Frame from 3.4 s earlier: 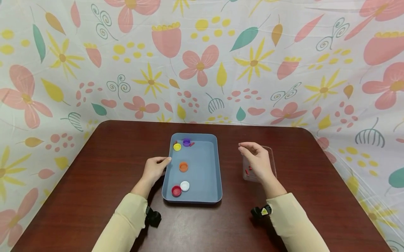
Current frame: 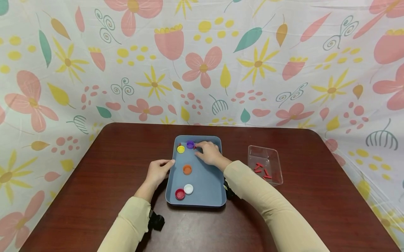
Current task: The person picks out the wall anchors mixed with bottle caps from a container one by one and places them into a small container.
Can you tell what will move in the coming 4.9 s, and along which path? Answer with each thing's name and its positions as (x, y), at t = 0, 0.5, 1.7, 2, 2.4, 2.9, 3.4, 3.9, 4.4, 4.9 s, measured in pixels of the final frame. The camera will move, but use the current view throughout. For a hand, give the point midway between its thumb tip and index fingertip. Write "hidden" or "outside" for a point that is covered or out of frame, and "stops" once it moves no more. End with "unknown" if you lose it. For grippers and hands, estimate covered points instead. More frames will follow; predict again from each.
red wall anchor: (196, 146) (198, 151) (197, 146) (200, 147) (207, 148) (218, 149) (236, 152) (253, 154) (259, 165) (259, 165)
right hand: (201, 150) (204, 154) (203, 147) (207, 148) (213, 149) (224, 150) (243, 153) (260, 155) (270, 156) (261, 152)

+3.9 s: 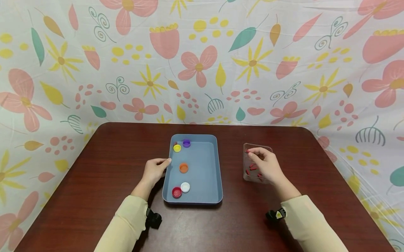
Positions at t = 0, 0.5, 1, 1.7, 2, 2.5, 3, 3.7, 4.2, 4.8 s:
red wall anchor: (248, 151) (255, 162) (255, 162) hidden hidden hidden hidden hidden hidden hidden
right hand: (255, 153) (264, 153) (256, 150) (234, 141) (221, 139) (203, 136) (191, 138) (182, 142) (180, 141) (183, 144)

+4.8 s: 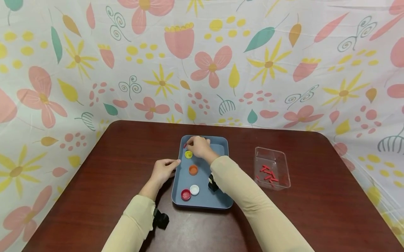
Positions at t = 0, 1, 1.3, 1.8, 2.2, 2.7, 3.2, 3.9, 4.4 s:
red wall anchor: (185, 146) (184, 147) (184, 147) (187, 146) (192, 144) (200, 144) (206, 144) (232, 147) (253, 149)
right hand: (193, 145) (190, 147) (191, 150) (193, 149) (198, 145) (206, 145) (213, 146) (238, 149) (259, 150)

